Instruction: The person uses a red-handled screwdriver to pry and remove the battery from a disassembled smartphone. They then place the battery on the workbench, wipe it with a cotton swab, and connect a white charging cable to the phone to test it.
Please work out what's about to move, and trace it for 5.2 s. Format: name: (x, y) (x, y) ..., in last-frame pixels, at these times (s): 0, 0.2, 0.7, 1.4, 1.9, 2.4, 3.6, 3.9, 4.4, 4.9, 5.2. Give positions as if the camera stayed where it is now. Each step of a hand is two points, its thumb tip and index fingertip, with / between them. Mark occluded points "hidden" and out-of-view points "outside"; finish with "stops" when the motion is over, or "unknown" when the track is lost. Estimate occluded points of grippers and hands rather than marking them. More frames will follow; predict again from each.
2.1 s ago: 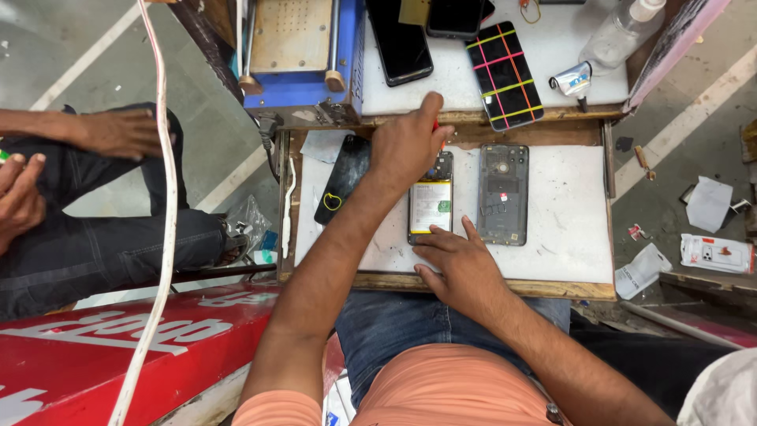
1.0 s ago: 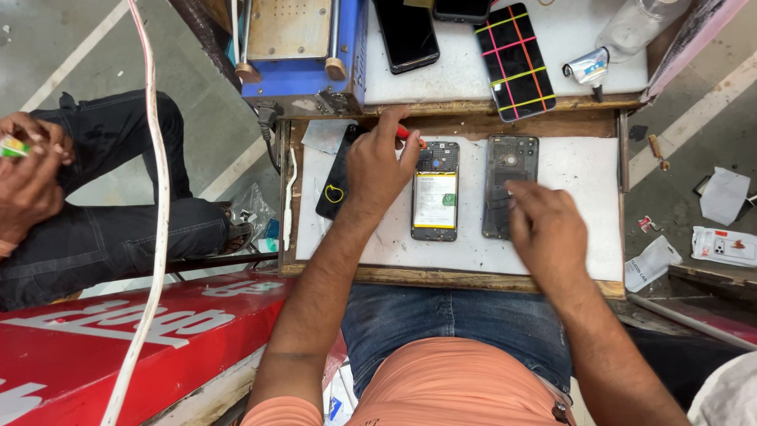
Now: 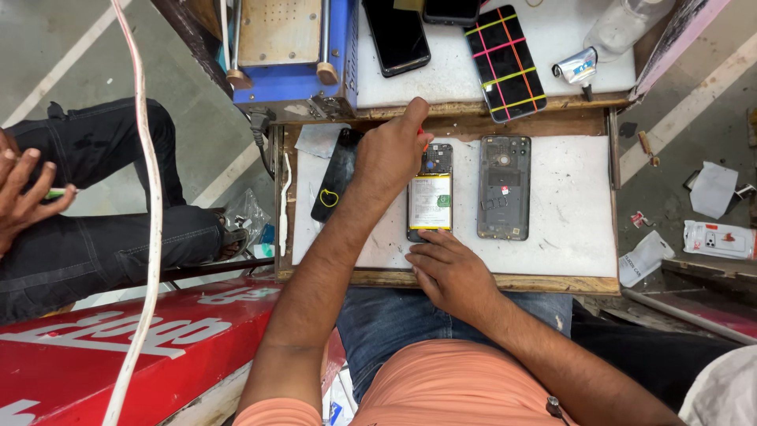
red-handled screwdriver: (422, 134) (423, 134) (425, 134) (420, 131) (431, 136) (420, 138) (422, 138) (421, 136) (417, 134) (406, 128) (406, 129)
left hand: (432, 134)/(419, 115) (438, 130)/(435, 110) (444, 128)/(431, 104) (443, 127)/(428, 97) (447, 125)/(450, 100) (432, 133)/(433, 108) (435, 135)/(445, 107) (435, 127)/(438, 107) (439, 132)/(430, 98) (429, 116)/(409, 89) (429, 118)/(411, 91)
right hand: (408, 267)/(399, 249) (408, 266)/(399, 248) (406, 262)/(399, 246) (417, 249)/(409, 235) (421, 217)/(416, 198) (420, 216)/(417, 197) (422, 209)/(419, 194) (430, 171)/(427, 155) (424, 159)/(424, 141) (461, 160)/(464, 152) (493, 174)/(491, 160)

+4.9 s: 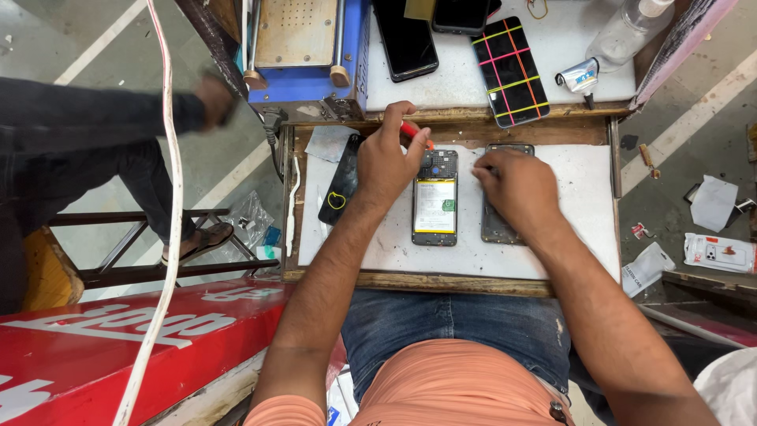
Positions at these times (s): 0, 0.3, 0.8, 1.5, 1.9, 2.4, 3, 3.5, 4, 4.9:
red-handled screwdriver: (413, 133) (412, 133) (429, 141) (438, 134) (430, 133) (430, 134) (427, 131) (413, 131) (418, 152) (404, 164)
left hand: (435, 122)/(417, 95) (435, 123)/(418, 97) (435, 137)/(451, 109) (452, 125)/(449, 108) (452, 127)/(438, 102) (447, 126)/(460, 99) (445, 127)/(435, 106) (437, 118)/(416, 100) (437, 141)/(420, 122) (418, 163)/(411, 139)
right hand: (465, 164)/(469, 157) (496, 179)/(494, 165) (410, 253)/(407, 231) (410, 247)/(406, 227) (409, 244)/(406, 223) (408, 244)/(405, 223) (412, 244)/(408, 225) (433, 227)/(429, 210) (501, 191)/(505, 187) (420, 260)/(410, 244)

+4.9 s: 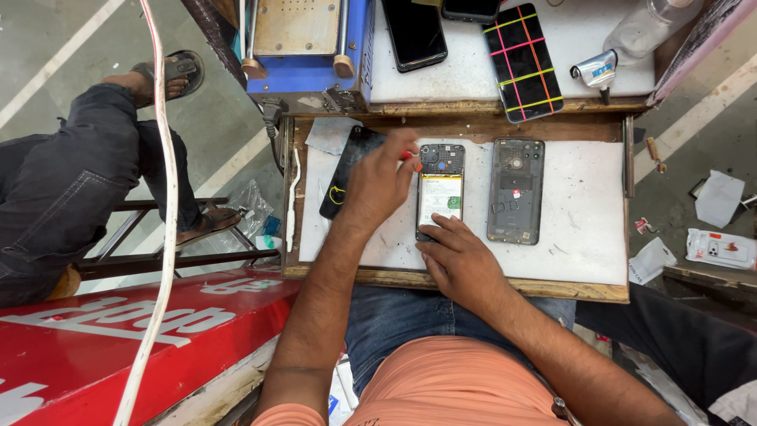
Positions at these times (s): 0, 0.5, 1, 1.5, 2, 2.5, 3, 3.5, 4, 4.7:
red-handled screwdriver: (408, 157) (421, 157) (418, 155) (415, 151) (402, 150) (402, 153) (413, 154) (419, 156) (415, 153) (438, 157)
left hand: (422, 157)/(416, 131) (432, 155)/(421, 139) (429, 156)/(433, 124) (428, 150)/(430, 122) (418, 148)/(400, 122) (421, 151)/(404, 126) (427, 157)/(418, 133) (426, 161)/(422, 139) (424, 162)/(420, 134) (452, 160)/(439, 132)
right hand: (422, 255)/(413, 239) (419, 251)/(410, 237) (423, 220)/(418, 201) (423, 216)/(420, 196) (438, 192)/(436, 172) (435, 198)/(433, 184) (635, 182)/(664, 148) (752, 153)/outside (595, 201)/(590, 194) (519, 190)/(521, 182)

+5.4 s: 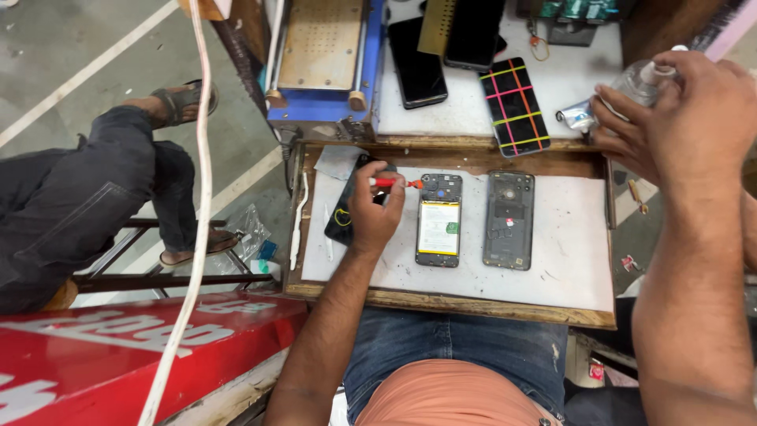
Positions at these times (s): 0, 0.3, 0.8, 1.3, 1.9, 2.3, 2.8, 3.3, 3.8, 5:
red-handled screwdriver: (390, 182) (395, 184) (395, 184) (394, 175) (399, 169) (422, 169) (412, 158) (412, 161) (417, 168) (411, 154)
clear plastic spray bottle: (640, 85) (620, 84) hidden hidden hidden hidden hidden hidden hidden hidden
left hand: (405, 172)/(386, 154) (410, 173)/(391, 155) (407, 174)/(388, 159) (409, 166)/(382, 135) (414, 160)/(394, 132) (431, 156)/(430, 136) (427, 155)/(418, 128) (429, 159)/(413, 122) (428, 169)/(431, 138) (431, 151)/(414, 125)
right hand: (664, 84)/(660, 66) (638, 78)/(632, 64) unknown

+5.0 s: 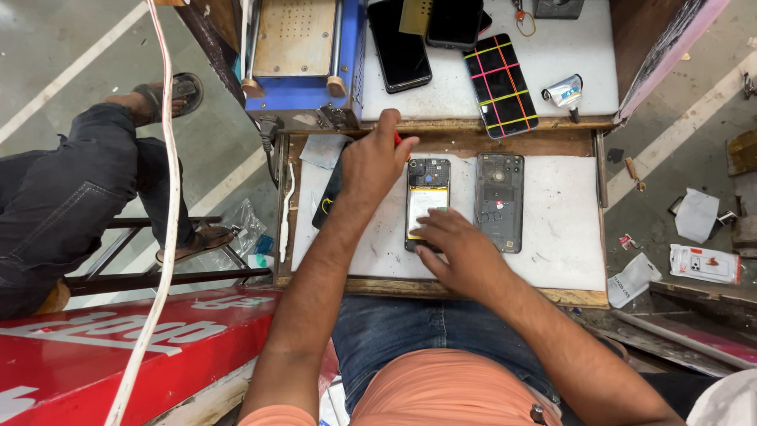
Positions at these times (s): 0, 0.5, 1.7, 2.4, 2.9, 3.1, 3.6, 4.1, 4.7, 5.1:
red-handled screwdriver: (399, 141) (402, 142) (388, 150) (388, 152) (403, 152) (406, 148) (394, 148) (400, 149) (402, 146) (403, 153)
left hand: (420, 137)/(401, 110) (420, 138)/(407, 114) (406, 136)/(385, 112) (406, 138)/(384, 113) (415, 150)/(413, 119) (416, 150)/(415, 122) (415, 136)/(397, 113) (415, 144)/(409, 117) (414, 147)/(407, 114) (420, 149)/(399, 127)
right hand: (413, 252)/(406, 231) (409, 246)/(406, 218) (429, 234)/(425, 223) (414, 243)/(409, 228) (412, 243)/(407, 228) (413, 243)/(408, 228) (412, 242)/(407, 227) (412, 243)/(407, 228) (413, 244)/(408, 230) (448, 217)/(446, 202)

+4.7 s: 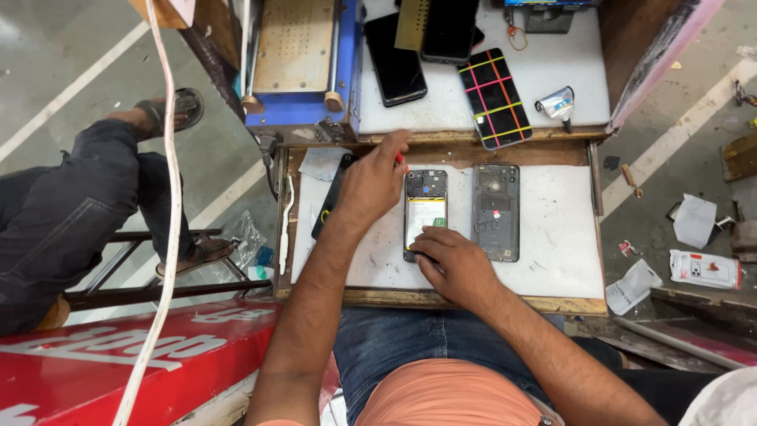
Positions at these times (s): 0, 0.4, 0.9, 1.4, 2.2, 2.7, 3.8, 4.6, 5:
red-handled screwdriver: (400, 157) (401, 164) (399, 177) (381, 203) (386, 206) (388, 205) (389, 206) (438, 171) (454, 176)
small dark motherboard cover: (426, 183) (426, 183) (426, 183) (419, 184) (418, 184) (420, 182) (462, 181) (491, 216) (491, 216)
left hand: (412, 159)/(404, 126) (418, 160)/(397, 139) (413, 172)/(388, 148) (390, 183)/(372, 156) (395, 184)/(375, 157) (396, 185)/(375, 157) (393, 190)/(376, 162) (438, 191)/(438, 189) (439, 200)/(438, 196)
right hand: (412, 254)/(407, 240) (447, 227)/(445, 212) (496, 213)/(497, 201) (421, 192)/(405, 158) (422, 199)/(417, 176) (420, 197)/(417, 173) (484, 198)/(462, 157) (465, 282)/(450, 267) (459, 289)/(445, 279)

